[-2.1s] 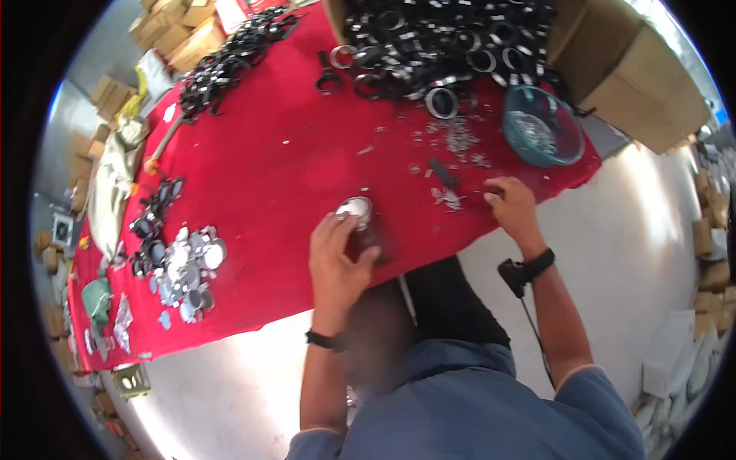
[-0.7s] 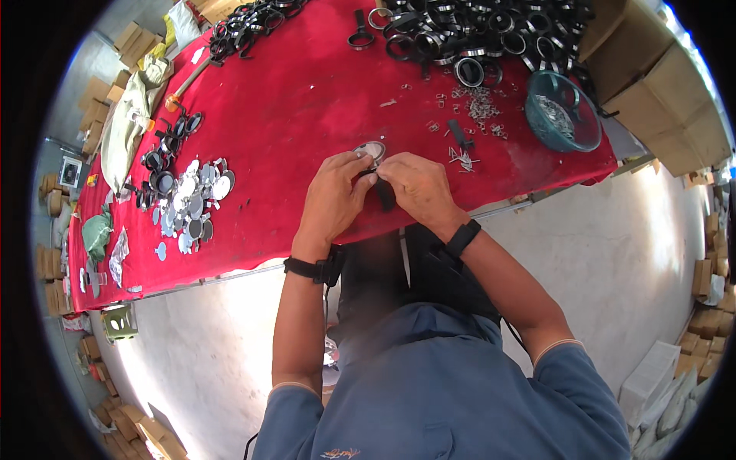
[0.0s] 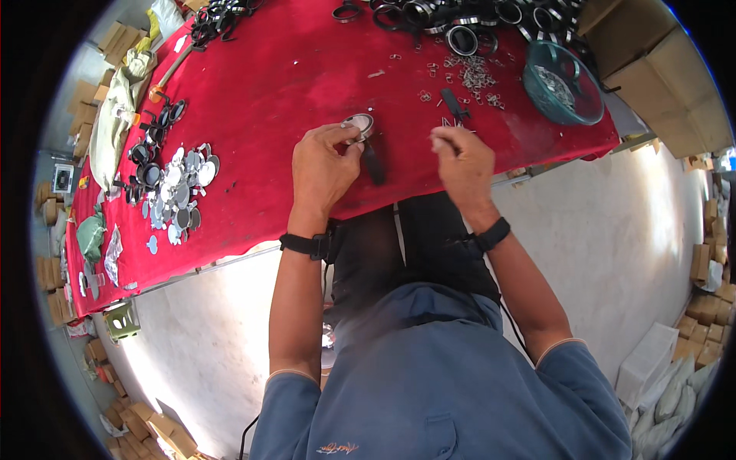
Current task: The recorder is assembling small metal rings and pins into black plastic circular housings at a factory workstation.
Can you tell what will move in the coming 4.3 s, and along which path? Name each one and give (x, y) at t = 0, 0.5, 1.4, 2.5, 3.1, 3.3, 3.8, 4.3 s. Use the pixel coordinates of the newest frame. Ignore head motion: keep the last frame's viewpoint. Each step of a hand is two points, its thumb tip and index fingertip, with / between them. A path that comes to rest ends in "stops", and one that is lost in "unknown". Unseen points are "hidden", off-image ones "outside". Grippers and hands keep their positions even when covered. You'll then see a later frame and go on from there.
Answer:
thin metal pin: hidden hidden (384, 136) (362, 141) (358, 141) (357, 141) (363, 142) hidden
right hand: (435, 141)/(434, 133) (472, 134)/(471, 128) (393, 131)/(390, 131) (367, 135)/(368, 143) unknown

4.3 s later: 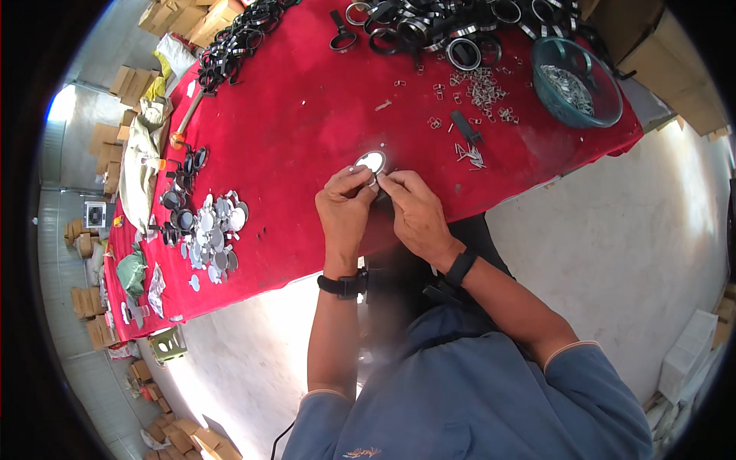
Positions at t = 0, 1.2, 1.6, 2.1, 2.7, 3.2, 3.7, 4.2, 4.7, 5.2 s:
black ring housing with shiny metal lid: (371, 164) (380, 166) (378, 164) (386, 168) (391, 173) (399, 167) (389, 167) (359, 206) (296, 203) hidden
small flat black tool: (465, 127) (465, 127) (465, 127) (439, 145) (407, 170) (410, 165) (415, 190) (496, 135) (505, 134) (506, 136)
left hand: (372, 187)/(368, 170) (381, 183)/(377, 169) (390, 191)/(377, 167) (408, 192)/(388, 162) (417, 196)/(392, 164) (419, 180)/(404, 158) (411, 194)/(382, 157) (326, 285)/(338, 178) (281, 227)/(291, 193) (202, 227)/(186, 231)
right hand: (397, 195)/(382, 178) (401, 192)/(390, 177) (471, 121)/(479, 105) (476, 134)/(480, 123) (413, 175)/(404, 156) (411, 172)/(424, 158) (433, 191)/(430, 184) (502, 128)/(494, 123) (513, 129)/(507, 123) (515, 133)/(508, 128)

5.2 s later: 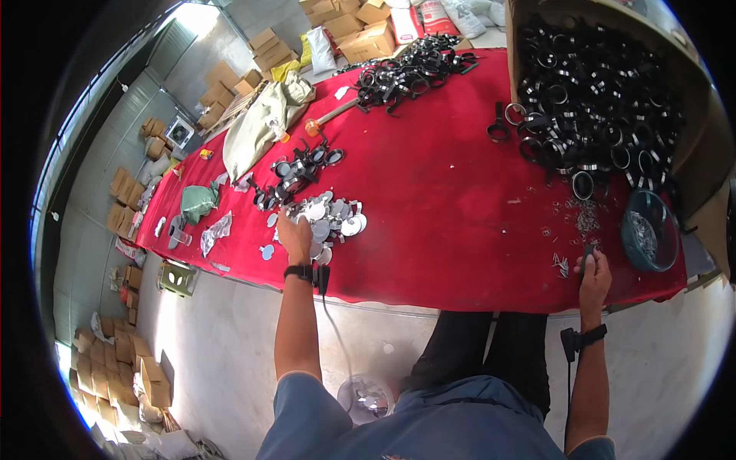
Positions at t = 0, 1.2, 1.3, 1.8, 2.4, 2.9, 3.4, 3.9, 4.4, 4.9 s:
black ring housing with handle and silver band: (583, 185) (585, 171) (583, 172) (505, 231) (482, 242) (482, 239) (475, 241) (477, 247) (477, 253) (481, 254)
round shiny metal lid: hidden hidden hidden hidden (374, 232) (471, 250) (518, 269) (508, 250) (481, 244) (484, 247)
small flat black tool: (587, 256) hidden hidden (610, 254) stops
left hand: (301, 213)/(282, 206) (342, 244)/(337, 243) (341, 245)/(335, 243) (338, 242)/(335, 241) (384, 239)/(386, 240) (462, 249)/(468, 239) (450, 244)/(467, 233) (470, 262)/(468, 245) (477, 262)/(464, 241) (478, 262)/(467, 244)
right hand: (591, 257)/(587, 251) (572, 175)/(579, 173) (582, 176)/(588, 177) (513, 248)/(520, 236) (501, 244)/(491, 235) (482, 257)/(476, 246) (530, 283)/(530, 272) (523, 255)/(527, 251) (487, 258)/(488, 252) (491, 262)/(491, 259)

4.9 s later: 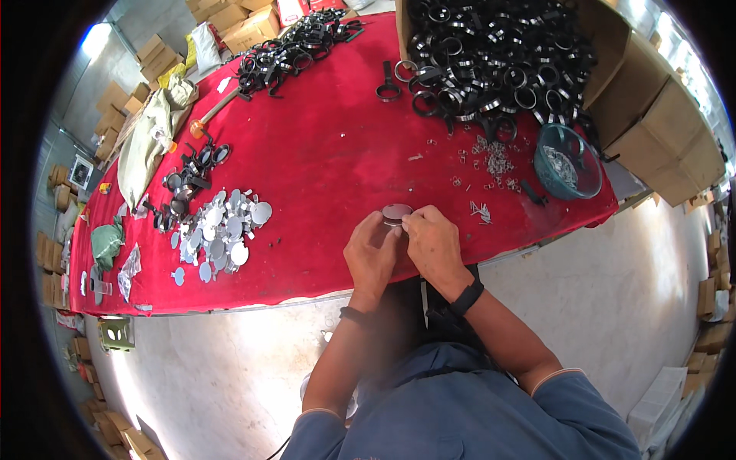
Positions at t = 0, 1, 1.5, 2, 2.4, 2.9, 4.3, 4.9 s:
black ring housing with handle and silver band: (396, 220) (398, 217) (393, 215) (391, 208) (393, 208) (392, 208) (400, 202) (400, 201)
round shiny metal lid: (397, 212) (397, 214) (393, 210) (391, 203) (392, 203) (391, 204) (398, 196) (399, 195)
left hand: (394, 229)/(378, 213) (373, 227)/(364, 207) (381, 217)/(374, 202) (401, 240)/(391, 211) (403, 239)/(392, 211) (404, 238)/(393, 209) (400, 214)/(404, 198) (398, 213)/(400, 199)
right hand: (407, 226)/(407, 223) (408, 215)/(405, 212) (403, 208)/(403, 198) (437, 194)/(440, 187) (493, 178)/(495, 175) (482, 186)/(483, 187) (411, 213)/(403, 199) (415, 211)/(409, 195)

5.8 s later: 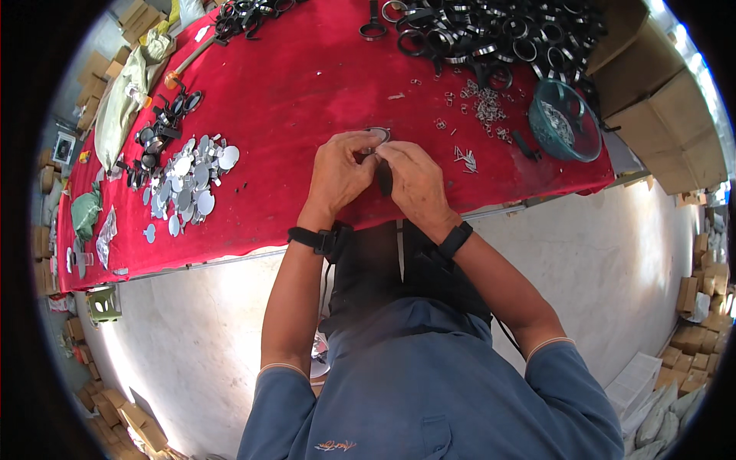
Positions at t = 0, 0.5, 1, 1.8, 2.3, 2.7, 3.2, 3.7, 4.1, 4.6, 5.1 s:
thin metal pin: hidden hidden hidden hidden hidden hidden hidden (398, 148) (387, 148) (379, 148) (376, 151)
right hand: (394, 164)/(382, 149) (395, 164)/(386, 152) (397, 173)/(387, 153) (396, 158)/(389, 148) (485, 161)/(485, 151) (471, 143)/(470, 140) (455, 134)/(459, 130) (410, 152)/(399, 148) (395, 144)/(390, 146) (389, 151)/(380, 146) (388, 152)/(380, 148)

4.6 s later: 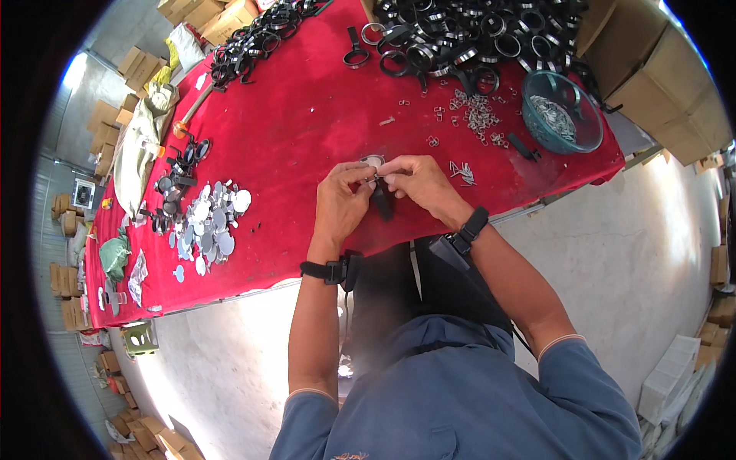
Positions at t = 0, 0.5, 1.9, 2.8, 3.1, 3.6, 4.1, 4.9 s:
small flat black tool: (523, 147) (523, 147) (523, 147) (523, 147) (523, 147) (523, 147) (527, 140) (478, 145)
left hand: (367, 184)/(370, 168) (367, 185)/(371, 169) (368, 186)/(367, 171) (366, 187)/(367, 170) (368, 184)/(369, 168) (366, 184)/(368, 168) (389, 200)/(376, 171) (402, 198)/(383, 170)
right hand: (387, 176)/(378, 172) (386, 178)/(378, 175) (379, 181)/(380, 179) (379, 179)/(380, 177) (381, 177)/(382, 177) (392, 192)/(386, 171) (525, 159)/(524, 143) (481, 156)/(476, 148)

